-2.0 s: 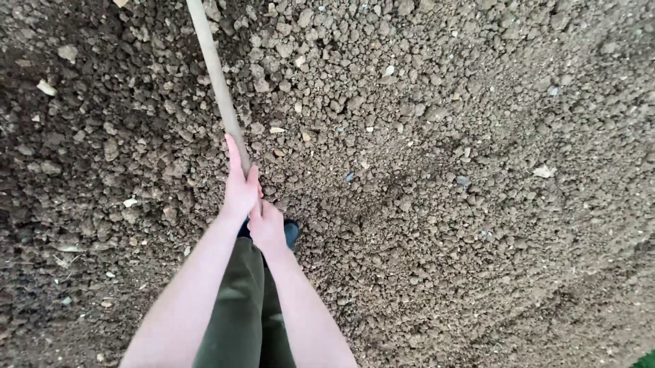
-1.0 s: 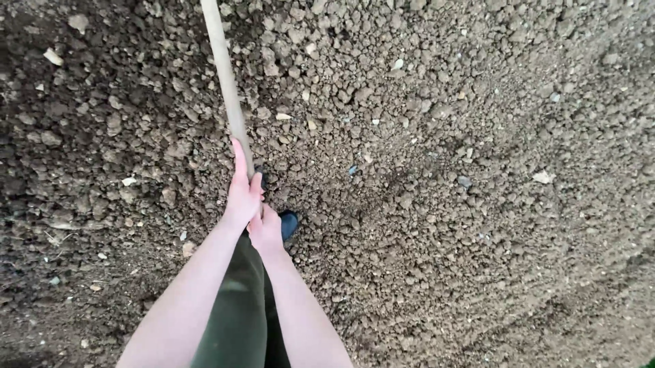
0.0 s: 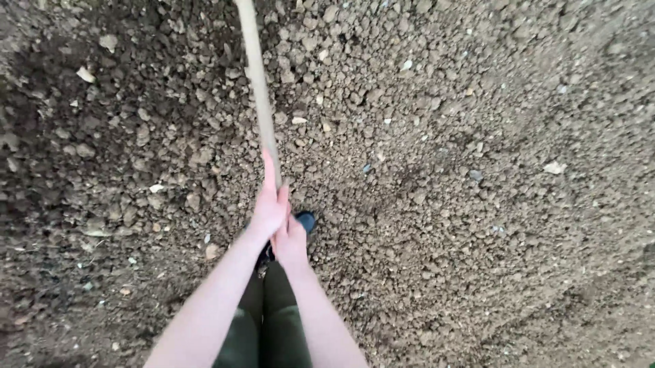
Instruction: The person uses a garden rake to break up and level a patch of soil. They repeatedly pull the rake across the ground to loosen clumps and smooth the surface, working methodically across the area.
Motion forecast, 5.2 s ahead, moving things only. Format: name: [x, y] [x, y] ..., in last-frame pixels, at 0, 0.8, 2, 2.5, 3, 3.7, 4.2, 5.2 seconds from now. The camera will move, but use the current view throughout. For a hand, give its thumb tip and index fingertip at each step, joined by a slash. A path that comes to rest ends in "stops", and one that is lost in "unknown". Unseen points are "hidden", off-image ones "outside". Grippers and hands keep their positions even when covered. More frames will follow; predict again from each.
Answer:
wooden-handled garden hoe with red prongs: [262, 100] [247, 113] [266, 102] [257, 101] [247, 92] [245, 114] [253, 64] [303, 36]
left hand: [292, 184]/[268, 148] [282, 200]/[258, 172] [289, 175]/[270, 143] [279, 171]/[260, 142] [275, 169]/[250, 136] [271, 190]/[246, 161] [281, 153]/[256, 120] [335, 112]/[314, 74]
right hand: [282, 213]/[274, 224] [282, 226]/[277, 232] [283, 199]/[276, 211] [273, 202]/[269, 209] [272, 195]/[265, 202] [270, 223]/[264, 231] [280, 184]/[274, 189] [325, 153]/[320, 158]

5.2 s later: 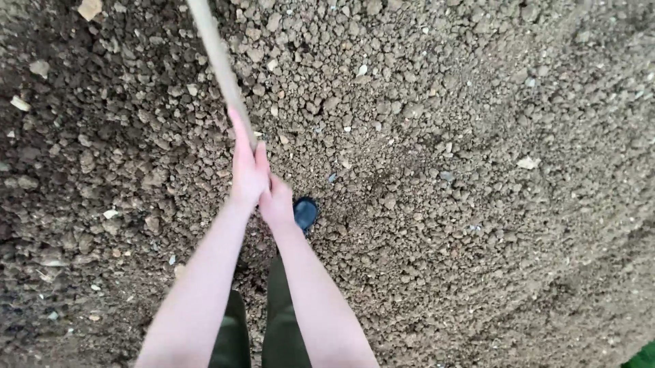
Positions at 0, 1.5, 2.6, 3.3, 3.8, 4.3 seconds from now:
wooden-handled garden hoe with red prongs: [219, 61] [254, 120] [255, 90] [265, 100] [266, 106] [267, 97]
left hand: [263, 140]/[229, 104] [295, 199]/[269, 174] [289, 165]/[266, 133] [293, 179]/[274, 148] [296, 189]/[277, 155] [292, 179]/[273, 146]
right hand: [264, 179]/[260, 184] [303, 236]/[302, 238] [283, 203]/[280, 209] [285, 217]/[283, 221] [284, 220]/[279, 225] [279, 213]/[273, 220]

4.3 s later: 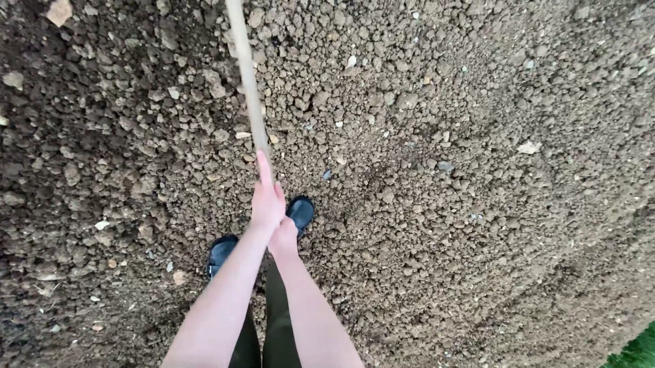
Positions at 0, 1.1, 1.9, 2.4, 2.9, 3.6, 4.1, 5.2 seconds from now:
wooden-handled garden hoe with red prongs: [252, 97] [239, 109] [236, 132] [234, 146] [241, 136] [261, 105] [256, 106] [249, 33]
left hand: [282, 183]/[259, 150] [275, 191]/[251, 160] [270, 227]/[245, 198] [261, 228]/[252, 216] [259, 233]/[238, 199] [279, 204]/[260, 167] [285, 198]/[262, 162] [291, 124]/[265, 85]
right hand: [273, 216]/[268, 223] [271, 223]/[264, 238] [268, 252]/[263, 259] [259, 259]/[253, 266] [252, 249]/[247, 251] [260, 225]/[250, 237] [274, 227]/[268, 235] [287, 167]/[280, 177]

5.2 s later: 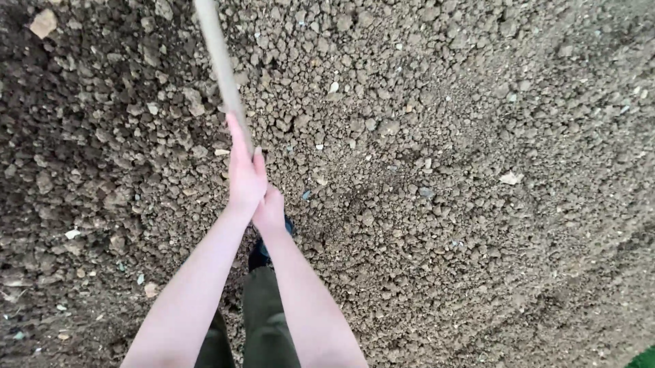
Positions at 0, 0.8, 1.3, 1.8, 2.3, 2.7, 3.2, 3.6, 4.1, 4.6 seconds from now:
wooden-handled garden hoe with red prongs: [221, 63] [253, 71] [243, 66] [255, 67] [189, 71] [168, 80] [182, 91] [152, 72] [172, 81] [184, 123]
left hand: [257, 154]/[228, 118] [284, 160]/[256, 120] [271, 158]/[246, 119] [278, 149]/[256, 110] [227, 160]/[192, 123] [209, 176]/[171, 136] [219, 180]/[187, 140] [197, 167]/[153, 130] [224, 166]/[192, 136] [223, 198]/[210, 185]
right hand: [259, 191]/[252, 200] [269, 193]/[264, 204] [266, 198]/[260, 205] [271, 186]/[265, 190] [241, 197]/[235, 209] [222, 209]/[217, 221] [226, 208]/[222, 223] [213, 205]/[209, 210] [203, 184]/[217, 209] [231, 229]/[225, 262]

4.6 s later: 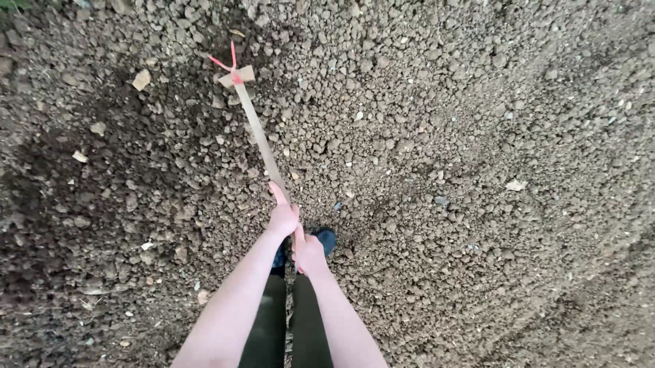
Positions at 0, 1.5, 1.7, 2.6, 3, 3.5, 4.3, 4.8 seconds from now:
wooden-handled garden hoe with red prongs: [264, 148] [340, 128] [346, 130] [324, 99] [316, 78] [322, 94] [325, 98] [315, 92]
left hand: [293, 201]/[282, 192] [396, 179]/[360, 163] [402, 182]/[367, 169] [382, 156]/[348, 134] [361, 122]/[331, 99] [372, 147]/[340, 126] [375, 152]/[340, 133] [358, 144]/[330, 125]
right hand: [296, 226]/[292, 251] [400, 206]/[402, 227] [409, 214]/[411, 228] [379, 186]/[378, 201] [350, 148]/[349, 164] [372, 172]/[369, 188] [374, 169]/[374, 191] [369, 165]/[358, 177]

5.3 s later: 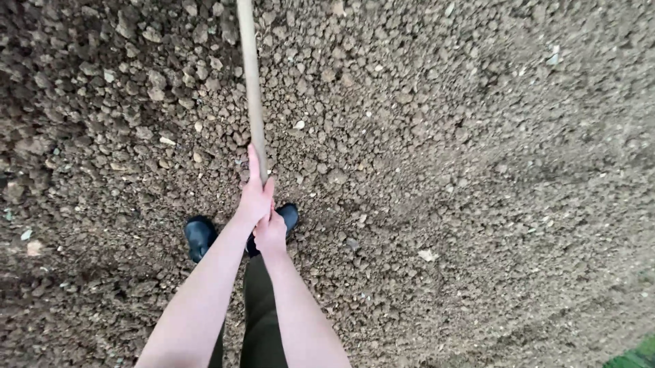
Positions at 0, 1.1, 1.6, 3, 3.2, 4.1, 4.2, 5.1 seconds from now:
wooden-handled garden hoe with red prongs: [254, 96] [235, 97] [228, 57] [232, 95] [236, 109] [224, 66] [226, 74] [227, 91]
left hand: [274, 180]/[249, 146] [264, 178]/[238, 144] [255, 158]/[230, 121] [262, 189]/[238, 151] [275, 212]/[245, 172] [267, 187]/[228, 143] [264, 179]/[227, 133] [264, 190]/[237, 146]
right hand: [270, 205]/[260, 220] [261, 198]/[246, 233] [253, 187]/[241, 200] [250, 224]/[254, 223] [268, 223]/[266, 237] [256, 212]/[254, 208] [250, 198]/[257, 186] [252, 211]/[247, 217]

